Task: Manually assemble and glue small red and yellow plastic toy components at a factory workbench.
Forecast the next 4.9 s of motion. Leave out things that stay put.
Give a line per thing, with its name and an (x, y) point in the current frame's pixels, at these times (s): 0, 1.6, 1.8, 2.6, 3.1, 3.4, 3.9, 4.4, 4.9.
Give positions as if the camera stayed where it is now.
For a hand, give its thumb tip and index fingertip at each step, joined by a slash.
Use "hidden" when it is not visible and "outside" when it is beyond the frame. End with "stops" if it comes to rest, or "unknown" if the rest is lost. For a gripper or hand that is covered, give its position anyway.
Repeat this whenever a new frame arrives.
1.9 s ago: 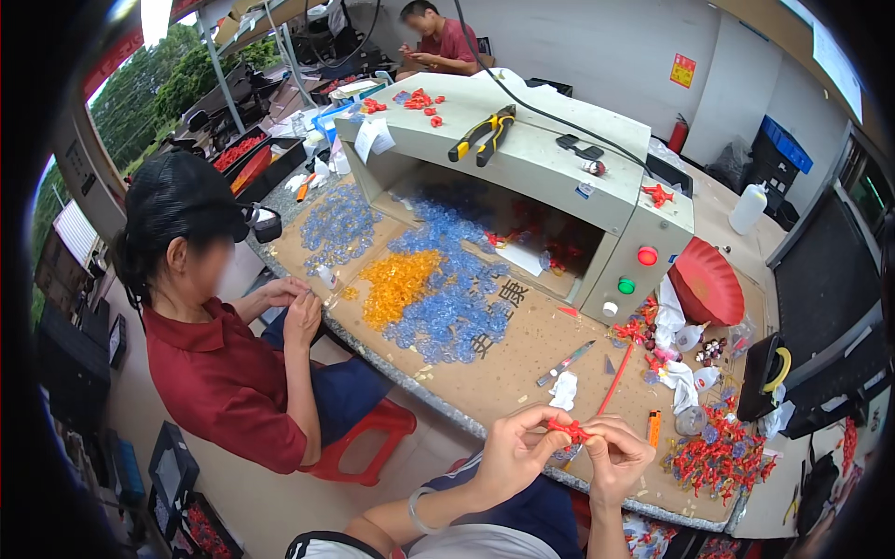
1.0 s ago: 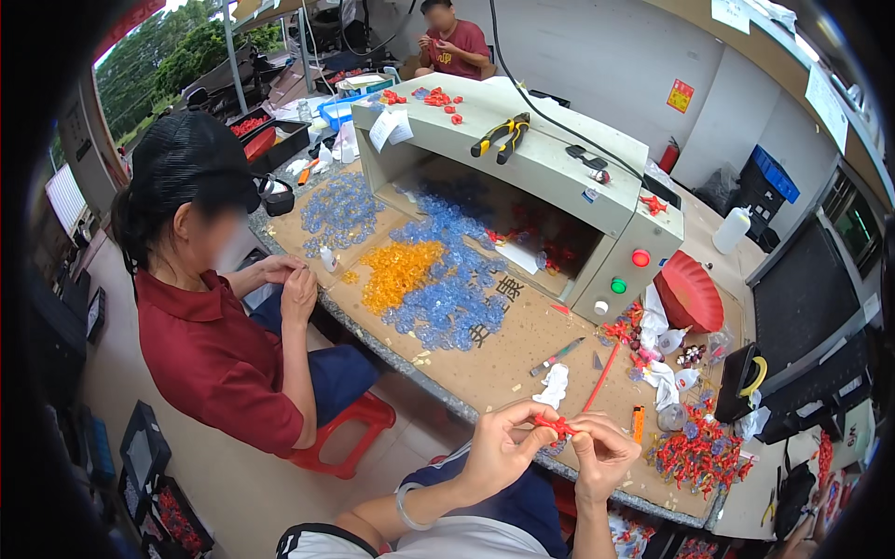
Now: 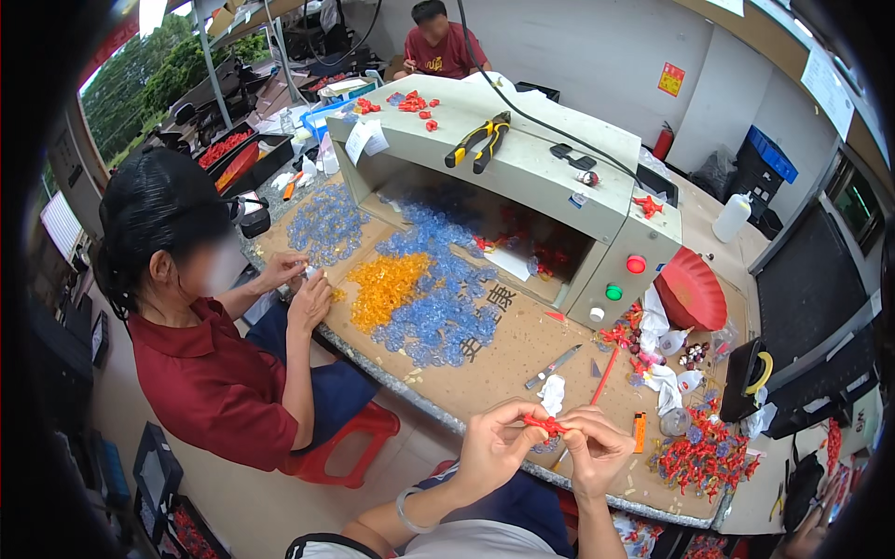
red and yellow plastic toy figure: (547, 426) (549, 481) (548, 481) (584, 480) (590, 485) (589, 487) (587, 489) (586, 498) (561, 508)
left hand: (545, 430)/(547, 419) (554, 486)/(554, 473) (550, 482)/(551, 467) (582, 479)/(554, 461) (580, 481)/(555, 466) (579, 481)/(554, 467) (576, 482)/(555, 472) (590, 494)/(592, 483) (568, 507)/(567, 492)
right hand: (560, 429)/(561, 423) (564, 484)/(568, 480) (560, 485)/(569, 477) (604, 494)/(608, 488) (614, 503)/(617, 493) (612, 505)/(616, 496) (610, 506)/(616, 495) (595, 503)/(611, 495) (568, 509)/(579, 502)

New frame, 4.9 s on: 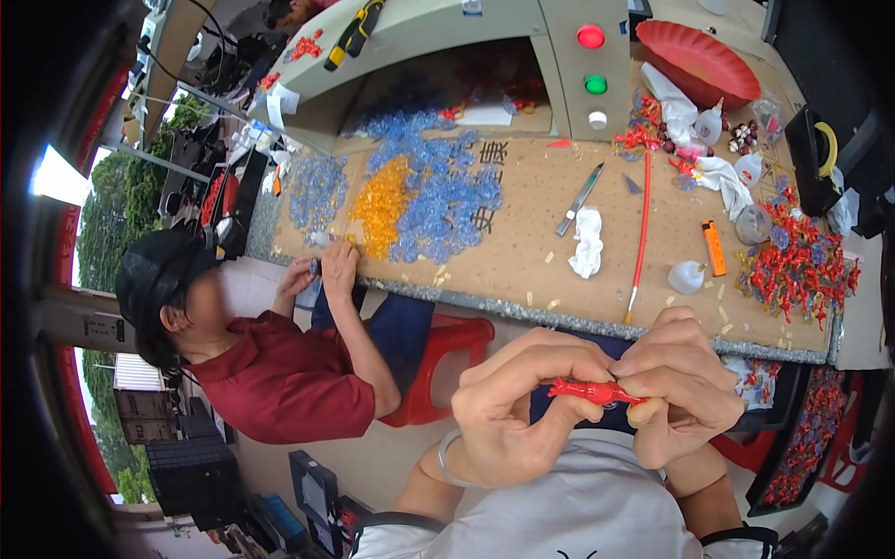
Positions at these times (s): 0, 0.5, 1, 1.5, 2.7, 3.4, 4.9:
red and yellow plastic toy figure: (597, 393) (587, 418) (578, 437) (620, 435) (617, 422) (617, 395) (613, 360)
left hand: (608, 390)/(597, 367) (557, 420)/(561, 394) (561, 418)/(559, 401) (629, 432)/(627, 406) (618, 426)/(619, 409) (612, 396)/(614, 382) (611, 363)/(612, 349)
right hand: (614, 391)/(618, 381) (577, 438)/(627, 424) (572, 452)/(621, 438) (634, 455)/(641, 441) (632, 419)/(635, 415) (626, 400)/(631, 383) (627, 363)/(629, 350)

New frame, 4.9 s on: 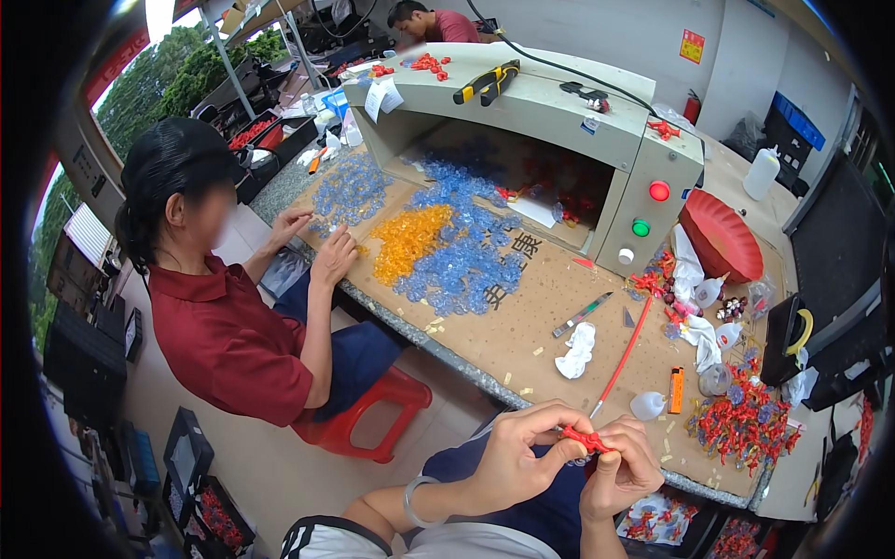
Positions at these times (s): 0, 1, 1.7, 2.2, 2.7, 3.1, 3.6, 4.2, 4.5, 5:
red and yellow plastic toy figure: (587, 442) (588, 447) (583, 459) (573, 467) (559, 469) (546, 448) (523, 418) (509, 416) (493, 425) (487, 467)
left hand: (585, 444)/(589, 432) (586, 449)/(590, 437) (582, 464)/(586, 450) (579, 470)/(581, 452) (568, 468)/(565, 453) (558, 449)/(545, 437) (521, 417)/(513, 411) (503, 409)/(503, 410) (496, 419)/(492, 416) (495, 466)/(485, 455)
right hand: (601, 446)/(600, 439) (602, 450)/(600, 443) (600, 463)/(600, 455) (588, 467)/(593, 462) (574, 466)/(581, 462) (562, 457)/(572, 448) (553, 435)/(559, 431) (531, 436)/(537, 434) (511, 442)/(519, 436) (502, 477)/(510, 467)

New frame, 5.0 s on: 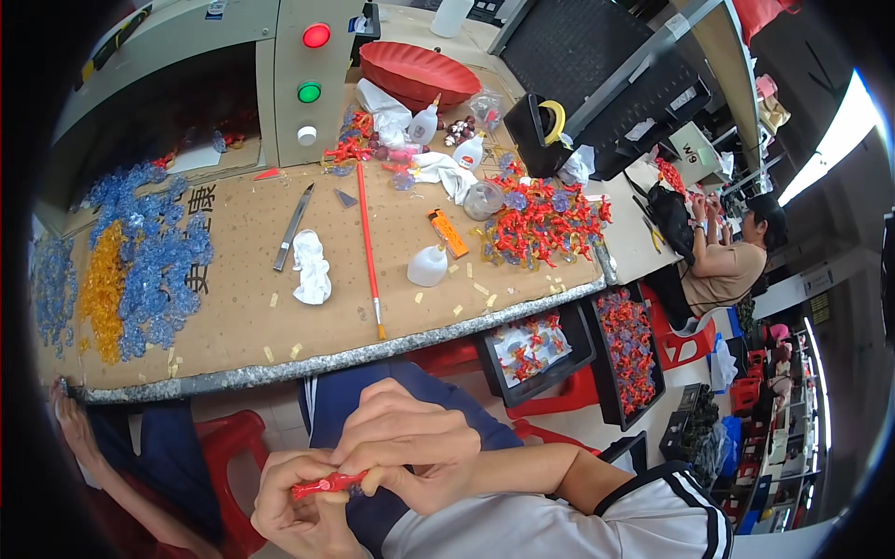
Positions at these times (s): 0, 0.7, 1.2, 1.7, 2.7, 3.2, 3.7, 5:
red and yellow plastic toy figure: (331, 484) (352, 489) (358, 467) (350, 444) (333, 431) (301, 392) (304, 379) (297, 371)
left hand: (337, 476)/(319, 467) (358, 486)/(342, 475) (361, 468)/(345, 452) (355, 445)/(340, 430) (337, 432)/(324, 419) (300, 393)/(292, 379) (303, 380)/(295, 368) (299, 383)/(283, 358)
right hand: (355, 484)/(350, 464) (362, 489)/(360, 470) (366, 465)/(363, 444) (359, 442)/(357, 422) (341, 426)/(342, 410) (307, 380)/(310, 374) (311, 369)/(311, 361) (326, 290)/(314, 286)

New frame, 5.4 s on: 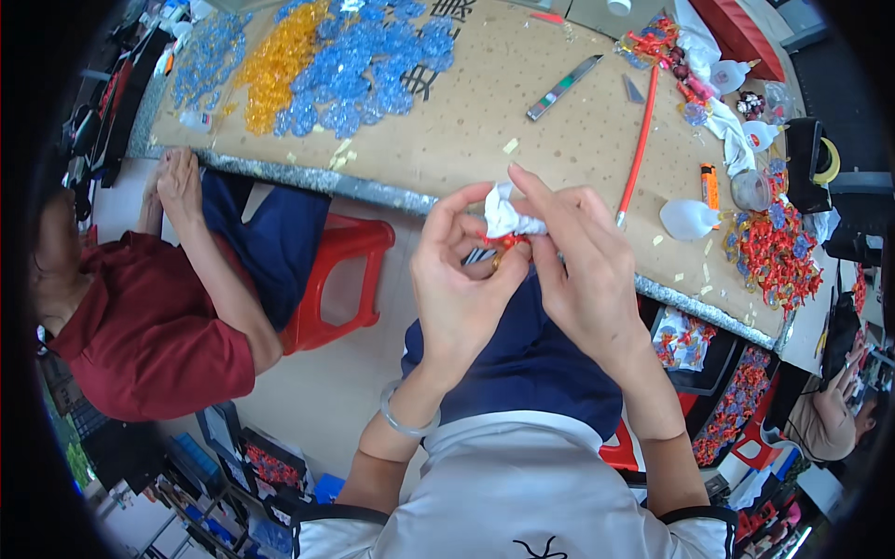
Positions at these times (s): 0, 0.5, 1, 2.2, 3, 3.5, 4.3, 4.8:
red and yellow plastic toy figure: (503, 245) (487, 234) (477, 222) (535, 266) (540, 252) (541, 258) (539, 215) (536, 229)
crumpled white tissue: (509, 215) (503, 230) (580, 212) (598, 118) stops
left hand: (522, 249)/(489, 189) (500, 250)/(463, 181) (496, 242)/(445, 180) (522, 273)/(518, 198) (536, 266)/(523, 225) (541, 268)/(530, 239) (524, 246)/(492, 182) (526, 240)/(532, 222)
right hand: (538, 246)/(525, 172) (541, 263)/(532, 196) (570, 217)/(594, 154) (535, 230)/(528, 226) (557, 216)/(553, 212) (552, 223)/(549, 219) (580, 236)/(581, 224) (579, 232)/(578, 223)

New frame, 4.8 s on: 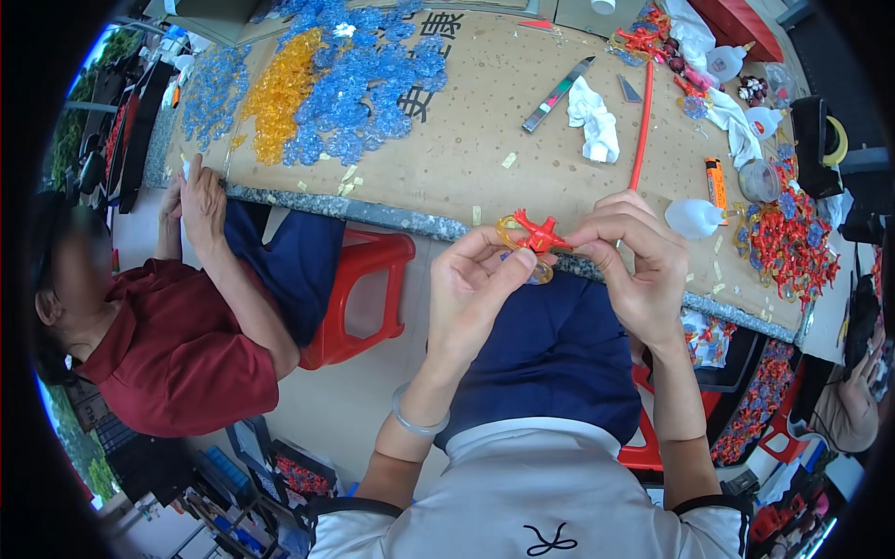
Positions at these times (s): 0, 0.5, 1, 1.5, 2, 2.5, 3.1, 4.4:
red and yellow plastic toy figure: (537, 242) (521, 233) (501, 224) (485, 245) (516, 270) (523, 269) (542, 277) (495, 262)
long red-handled paintbrush: (640, 144) (640, 144) (642, 165) (733, 210) (694, 368) (715, 353) (685, 358) (653, 189)
left hand: (528, 252)/(533, 234) (529, 258)/(518, 229) (516, 242)/(505, 228) (495, 261)/(485, 248) (515, 296)/(506, 282) (522, 291)/(516, 271) (533, 303)/(527, 276) (488, 279)/(494, 256)
right hand: (580, 241)/(578, 233) (574, 227)/(574, 202) (640, 196)/(661, 168) (630, 244)/(649, 227) (608, 330)/(638, 330) (610, 326)/(623, 335) (627, 330)/(646, 340) (641, 205)/(667, 171)

